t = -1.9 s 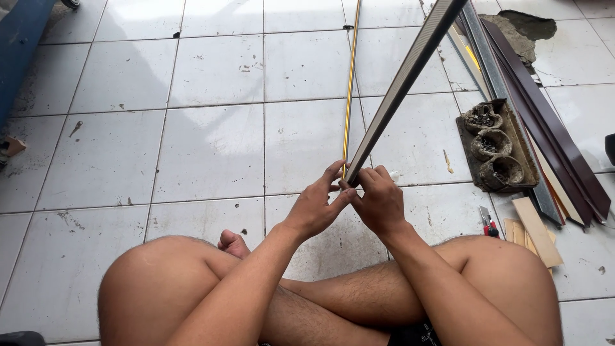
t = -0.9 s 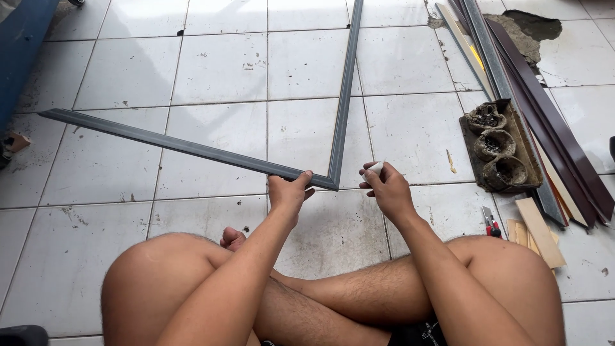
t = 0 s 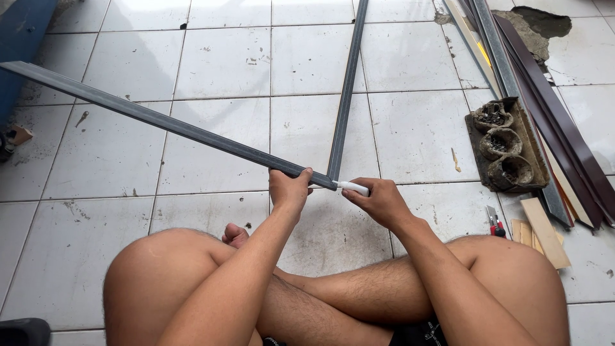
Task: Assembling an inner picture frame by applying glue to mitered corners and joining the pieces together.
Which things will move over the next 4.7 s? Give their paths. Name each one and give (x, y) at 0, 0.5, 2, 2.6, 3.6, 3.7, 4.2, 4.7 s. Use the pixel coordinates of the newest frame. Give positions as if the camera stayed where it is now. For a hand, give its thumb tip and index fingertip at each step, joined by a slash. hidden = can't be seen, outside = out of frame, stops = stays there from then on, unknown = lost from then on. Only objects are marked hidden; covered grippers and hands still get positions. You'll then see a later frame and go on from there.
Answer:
L-shaped beige frame half with gold trim: (283, 166) (284, 167) (283, 167) (285, 168) (289, 169) (290, 170) (299, 168) (293, 161)
small white glue bottle: (356, 188) (357, 187) (359, 191) (364, 185) (402, 175) stops
left hand: (307, 172)/(284, 172) (309, 172)/(285, 173) (306, 172)/(285, 172) (307, 172)/(285, 172) (313, 171)/(297, 174) (314, 172)/(298, 176) (322, 174)/(305, 172) (315, 171)/(294, 165)
right hand: (347, 194)/(348, 189) (348, 195)/(348, 190) (351, 197)/(351, 195) (354, 190)/(356, 189) (354, 174)/(358, 175) (345, 176)/(353, 176) (364, 166)/(361, 175) (351, 174)/(347, 176)

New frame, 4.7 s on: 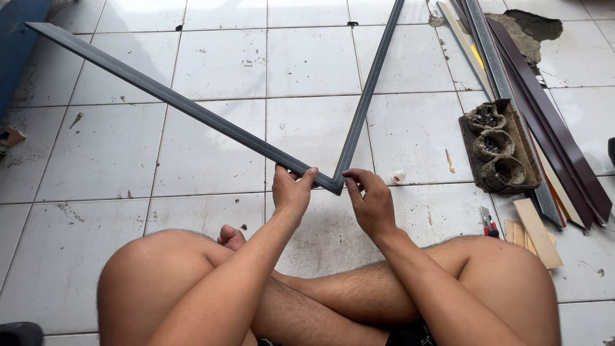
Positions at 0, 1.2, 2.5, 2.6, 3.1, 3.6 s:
L-shaped beige frame half with gold trim: (290, 162) (380, 169) (292, 159) (293, 156) (301, 149) (301, 149)
left hand: (312, 172)/(291, 166) (303, 153)/(302, 154) (297, 170)/(288, 168) (297, 171)/(287, 167) (313, 175)/(301, 174) (326, 188)/(325, 194)
right hand: (348, 175)/(344, 177) (358, 175)/(354, 165) (347, 177)/(341, 172) (344, 180)/(334, 179) (344, 182)/(346, 175) (348, 185)/(348, 178)

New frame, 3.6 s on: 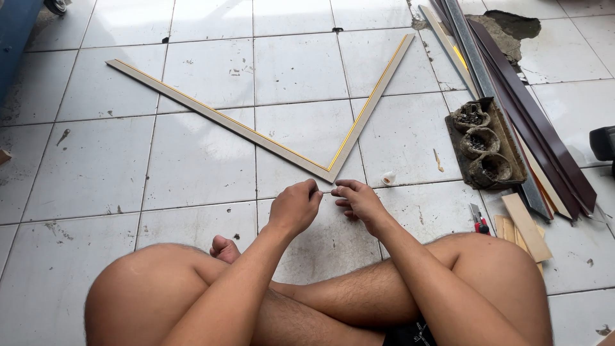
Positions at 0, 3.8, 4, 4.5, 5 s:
long beige molding strip with gold trim: hidden (512, 52) (406, 17) (236, 134) (220, 134)
short beige molding strip with gold trim: hidden (505, 83) (393, 44) (258, 133) (349, 82)
left hand: (316, 194)/(315, 200) (327, 230)/(319, 225) (343, 208)/(340, 213) (307, 178)/(296, 185) (281, 173)/(277, 179)
right hand: (338, 190)/(339, 183) (597, 223)/(600, 210) (472, 201)/(474, 196) (334, 223)/(324, 212) (345, 169)/(340, 174)

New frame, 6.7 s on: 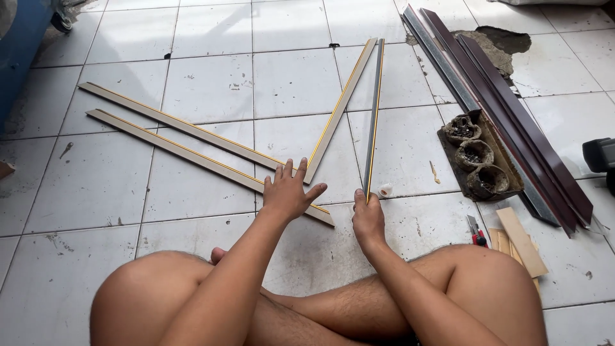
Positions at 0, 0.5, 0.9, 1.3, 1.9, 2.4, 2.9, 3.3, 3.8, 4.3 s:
long beige molding strip with gold trim: (209, 164) (211, 162) (209, 156) (204, 163) (200, 164) (200, 164) (200, 164) (200, 165) (200, 165) (194, 165)
short beige molding strip with gold trim: (374, 120) (361, 130) (360, 130) (361, 125) (355, 124) stops
left hand: (324, 183)/(304, 162) (319, 221)/(322, 198) (320, 212)/(314, 198) (321, 213)/(316, 201) (321, 216)/(320, 205) (321, 216)/(321, 204) (321, 216)/(320, 205) (320, 216)/(320, 206) (324, 218)/(324, 204) (320, 217)/(334, 202)
right hand: (362, 193)/(357, 200) (347, 210)/(356, 199) (347, 204)/(352, 210) (345, 198)/(346, 210) (341, 198)/(343, 209) (337, 200)/(342, 211) (334, 205)/(340, 216) (334, 206)/(340, 218) (334, 206)/(341, 218) (332, 217)/(338, 221)

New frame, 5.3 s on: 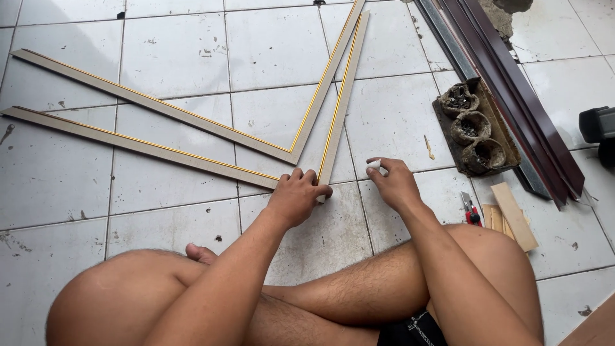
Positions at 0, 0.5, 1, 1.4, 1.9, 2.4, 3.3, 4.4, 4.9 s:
small white glue bottle: (376, 166) (339, 211) (336, 210) (337, 209) (336, 208) (336, 208) (371, 163) stops
right hand: (371, 171)/(370, 162) (340, 223)/(343, 216) (339, 220)/(342, 218) (337, 218)/(341, 216) (336, 218)/(341, 215) (334, 217)/(340, 214) (367, 172)/(370, 160) (323, 206)/(333, 220) (331, 211)/(336, 220)

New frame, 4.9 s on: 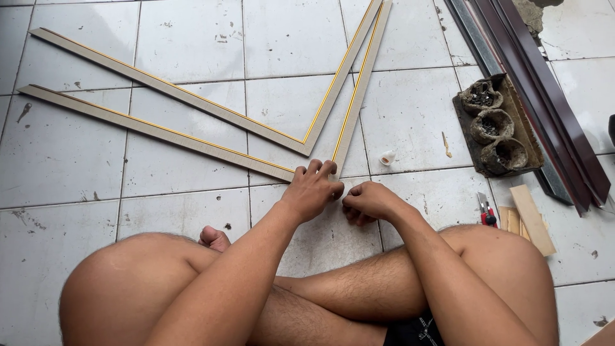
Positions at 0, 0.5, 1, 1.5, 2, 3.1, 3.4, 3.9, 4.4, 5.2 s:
long beige molding strip with gold trim: (176, 136) (177, 137) (176, 137) (177, 136) (177, 136) (182, 143) (180, 146) (182, 141) (189, 140) (193, 135)
short beige molding strip with gold trim: (360, 91) (362, 91) (361, 90) (362, 91) (363, 91) (364, 92) (359, 98) (365, 100) (369, 103) (374, 104)
left hand: (330, 194)/(333, 195) (332, 185)/(335, 181) (326, 194)/(334, 196) (321, 194)/(336, 182) (324, 195)/(337, 187) (332, 195)/(322, 179) (327, 165)/(306, 144) (277, 167)/(253, 174) (278, 176)/(259, 171) (277, 174)/(258, 169)
right hand: (344, 205)/(349, 214) (348, 202)/(355, 216) (347, 199)/(359, 217) (333, 205)/(342, 201) (363, 171)/(360, 183) (348, 166)/(348, 171) (340, 171)/(335, 174) (342, 170)/(338, 178) (341, 174)/(341, 186) (339, 173)/(336, 176)

